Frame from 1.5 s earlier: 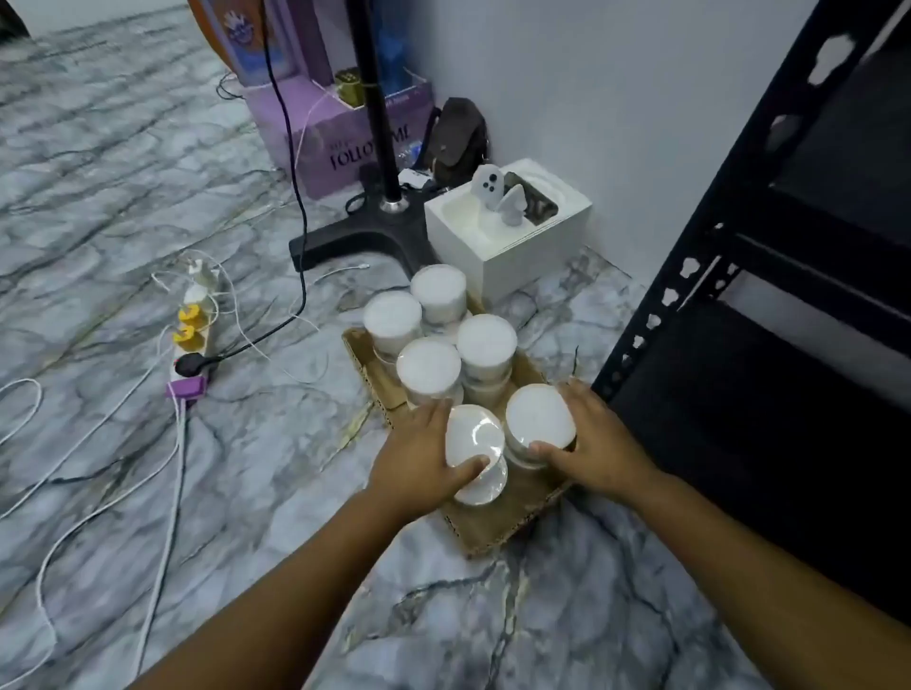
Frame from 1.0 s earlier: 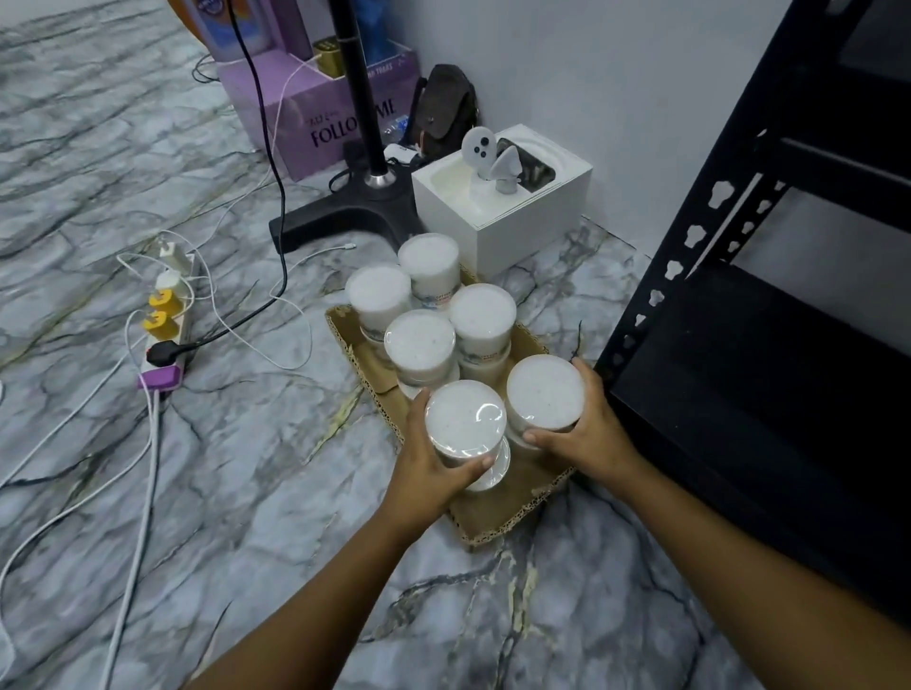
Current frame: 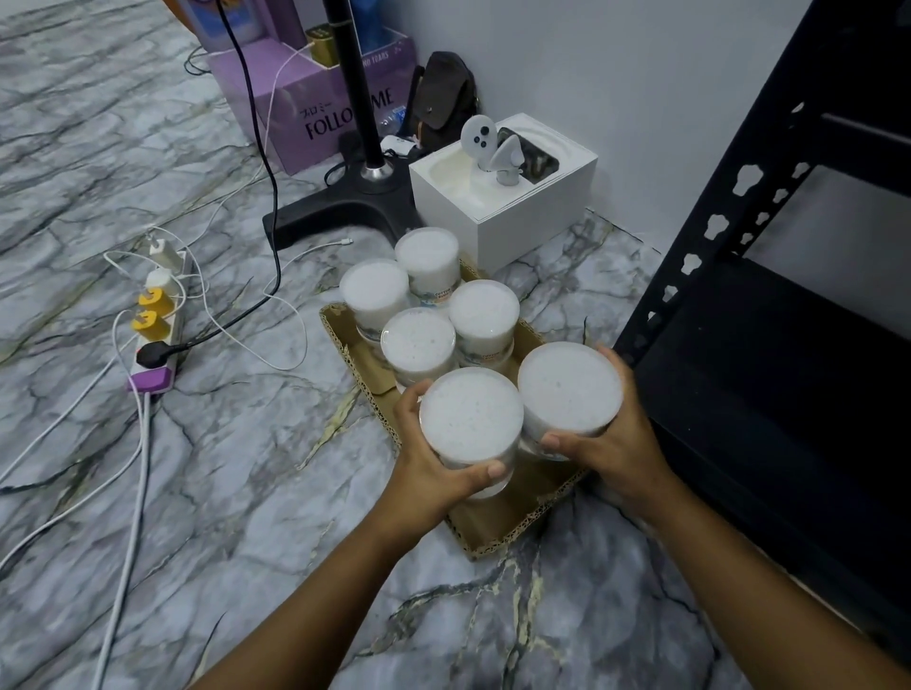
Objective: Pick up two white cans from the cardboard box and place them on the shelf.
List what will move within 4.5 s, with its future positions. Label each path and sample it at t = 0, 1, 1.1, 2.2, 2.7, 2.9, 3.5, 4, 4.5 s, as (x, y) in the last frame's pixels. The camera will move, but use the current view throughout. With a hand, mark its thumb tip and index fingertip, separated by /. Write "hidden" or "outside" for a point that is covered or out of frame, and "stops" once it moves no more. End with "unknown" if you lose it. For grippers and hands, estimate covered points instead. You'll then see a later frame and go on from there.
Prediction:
white can: (471, 420) (392, 62) hidden hidden hidden hidden hidden hidden hidden
white can: (569, 394) outside hidden hidden hidden hidden hidden hidden hidden
left hand: (505, 472)/(438, 383) (525, 167)/outside unknown
right hand: (541, 448)/(585, 348) outside unknown

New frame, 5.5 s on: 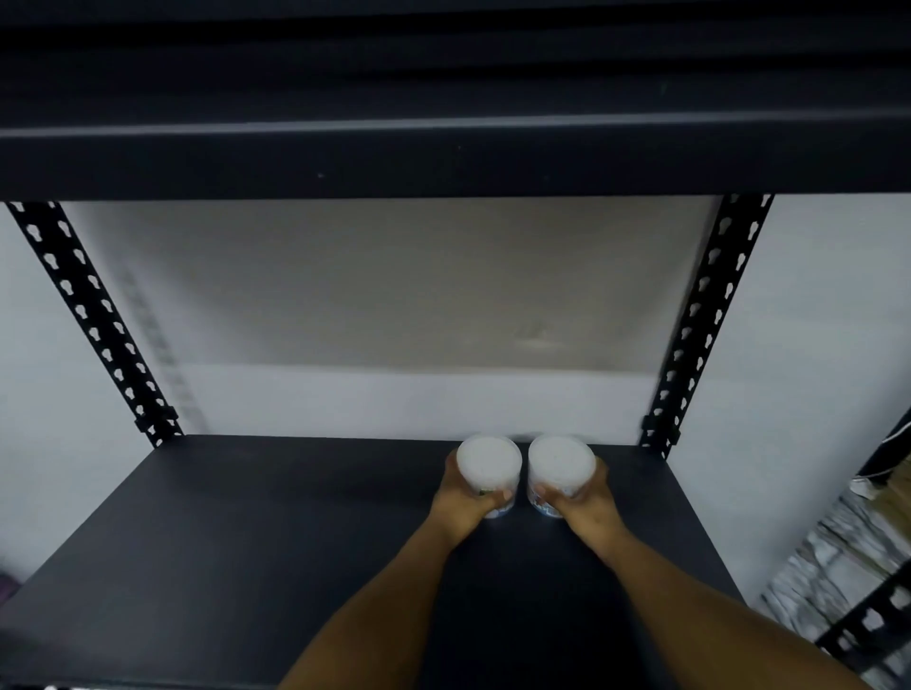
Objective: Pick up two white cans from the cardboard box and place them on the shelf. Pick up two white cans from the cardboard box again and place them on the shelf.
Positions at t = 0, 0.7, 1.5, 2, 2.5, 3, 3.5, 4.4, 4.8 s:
left hand: (507, 502)/(471, 450) (507, 484)/(467, 439) (494, 497)/(458, 460) (486, 554)/(455, 499) (454, 675)/(414, 596) outside outside outside outside
right hand: (538, 493)/(569, 449) (536, 483)/(562, 445) (549, 515)/(581, 478) (529, 554)/(558, 508) (514, 669)/(543, 590) outside outside outside outside

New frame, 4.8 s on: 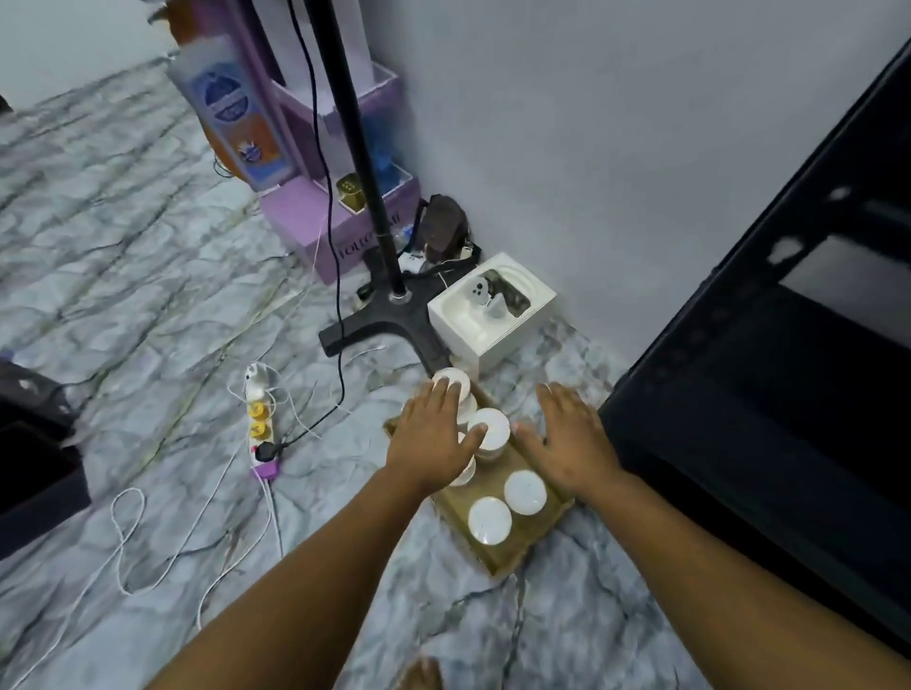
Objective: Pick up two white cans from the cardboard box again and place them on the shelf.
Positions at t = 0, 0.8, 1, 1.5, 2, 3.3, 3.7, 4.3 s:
white can: (463, 468) (457, 459) (454, 461) (453, 459) (444, 457) (384, 424) (356, 450) hidden
white can: (490, 431) (488, 432) (491, 431) (491, 430) (490, 438) (483, 413) (549, 438) hidden
left hand: (483, 420)/(455, 377) (470, 464)/(450, 428) (471, 473)/(449, 435) (469, 476)/(440, 439) (462, 477)/(430, 435) (425, 459)/(366, 397) (436, 531)/(333, 387) unknown
right hand: (516, 420)/(538, 380) (476, 454)/(500, 414) (476, 455)/(500, 416) (474, 452)/(503, 415) (473, 464)/(501, 422) (452, 454)/(488, 382) (487, 542)/(571, 376) unknown

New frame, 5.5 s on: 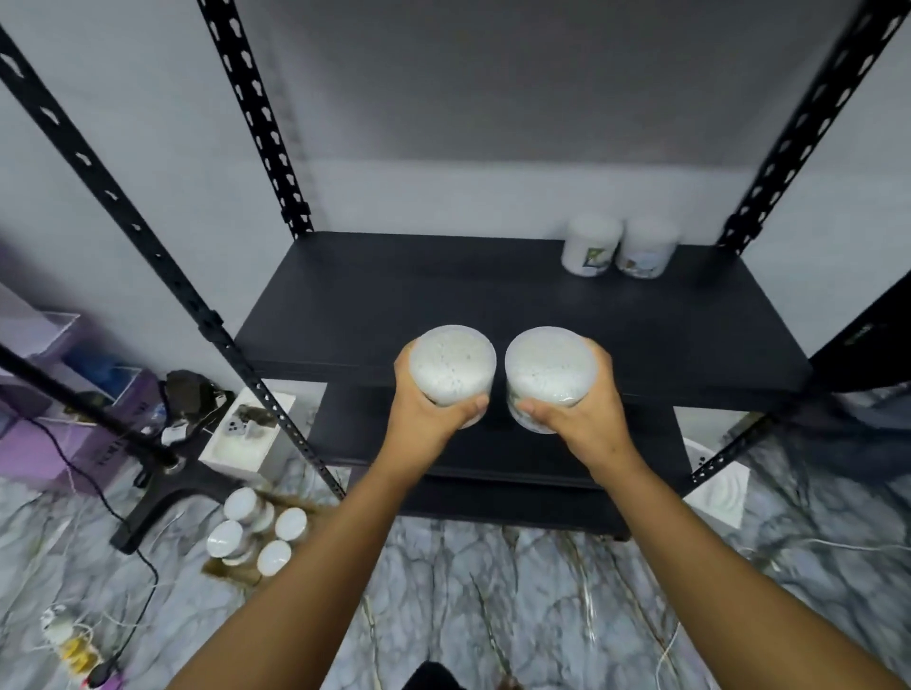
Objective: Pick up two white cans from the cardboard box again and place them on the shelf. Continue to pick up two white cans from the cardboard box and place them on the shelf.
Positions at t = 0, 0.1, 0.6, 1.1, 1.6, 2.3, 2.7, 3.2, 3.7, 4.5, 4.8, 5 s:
white can: (453, 368) (470, 355) (502, 313) (519, 299) (528, 274) (525, 256) stops
white can: (549, 373) (566, 361) (582, 320) (587, 301) (589, 274) (584, 259) (583, 255) (581, 254) (579, 252) (578, 259) stops
left hand: (485, 399)/(430, 338) (503, 383)/(449, 326) (530, 329)/(487, 285) (540, 323)/(501, 277) (549, 294)/(512, 254) (542, 273)/(508, 238) (538, 272)/(506, 237) (537, 270)/(506, 233) (540, 268)/(502, 245) (531, 320)/(504, 286) (524, 361)/(492, 322) (508, 395)/(473, 352)
right hand: (518, 405)/(567, 336) (537, 391)/(585, 329) (555, 336)/(599, 293) (561, 320)/(603, 282) (567, 290)/(604, 256) (565, 276)/(597, 244) (564, 272)/(596, 242) (563, 270)/(594, 239) (563, 270)/(590, 238) (574, 321)/(599, 292) (574, 365)/(595, 329) (556, 398)/(577, 358)

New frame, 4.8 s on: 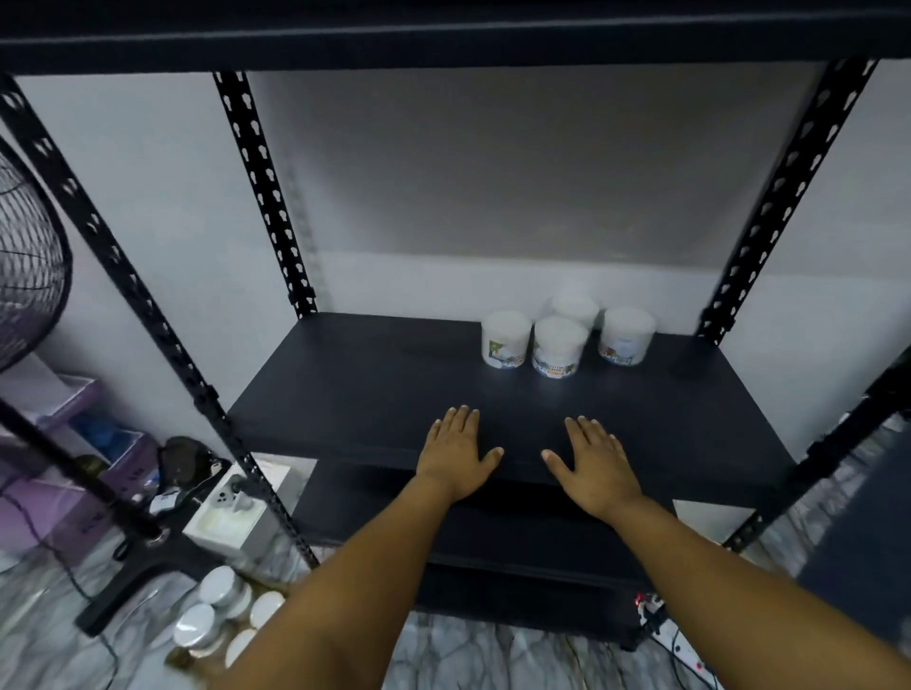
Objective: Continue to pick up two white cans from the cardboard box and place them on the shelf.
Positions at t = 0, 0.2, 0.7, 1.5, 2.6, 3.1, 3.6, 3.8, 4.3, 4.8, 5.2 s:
white can: (199, 629) (199, 629) (199, 629) hidden (210, 618) (210, 621) (204, 620) (202, 617) (199, 614) (157, 608) (84, 603)
white can: (223, 590) (223, 590) (223, 590) (223, 590) (220, 583) (226, 581) (233, 583) (235, 582) (233, 583) (207, 574) (149, 551)
left hand: (499, 444)/(471, 404) (480, 478)/(450, 434) (363, 547)/(331, 501) (89, 596)/(70, 571) (199, 622)/(175, 607) (210, 634)/(171, 620) (209, 629)/(172, 621) (205, 627)/(170, 618) (201, 625)/(170, 612) (154, 615)/(117, 602) (71, 606)/(16, 589)
right hand: (547, 450)/(571, 415) (528, 484)/(551, 443) (412, 544)/(436, 490) (111, 571)/(167, 531) (210, 601)/(219, 571) (211, 607)/(220, 569) (216, 610)/(225, 572) (219, 611)/(228, 570) (214, 612)/(225, 572) (176, 606)/(197, 558) (97, 591)/(132, 527)

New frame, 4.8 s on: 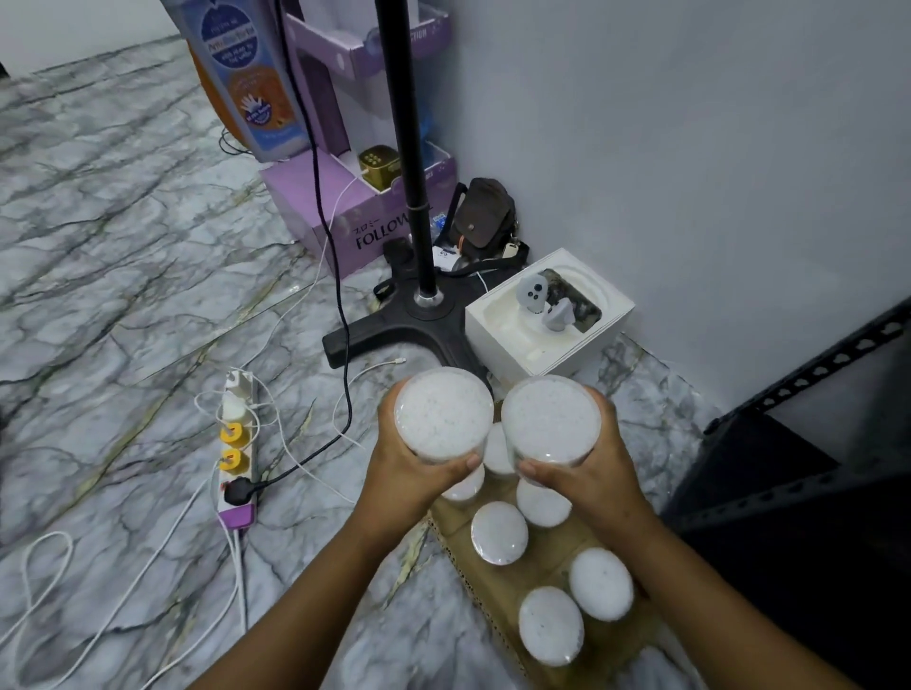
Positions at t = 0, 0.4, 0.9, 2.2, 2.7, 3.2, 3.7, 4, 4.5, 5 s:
white can: (443, 415) (376, 283) hidden hidden hidden hidden hidden hidden hidden hidden
white can: (551, 423) (815, 249) hidden hidden hidden hidden hidden hidden hidden hidden
left hand: (483, 463)/(417, 380) (535, 452)/(309, 186) unknown
right hand: (520, 469)/(565, 388) (679, 450)/(758, 203) unknown

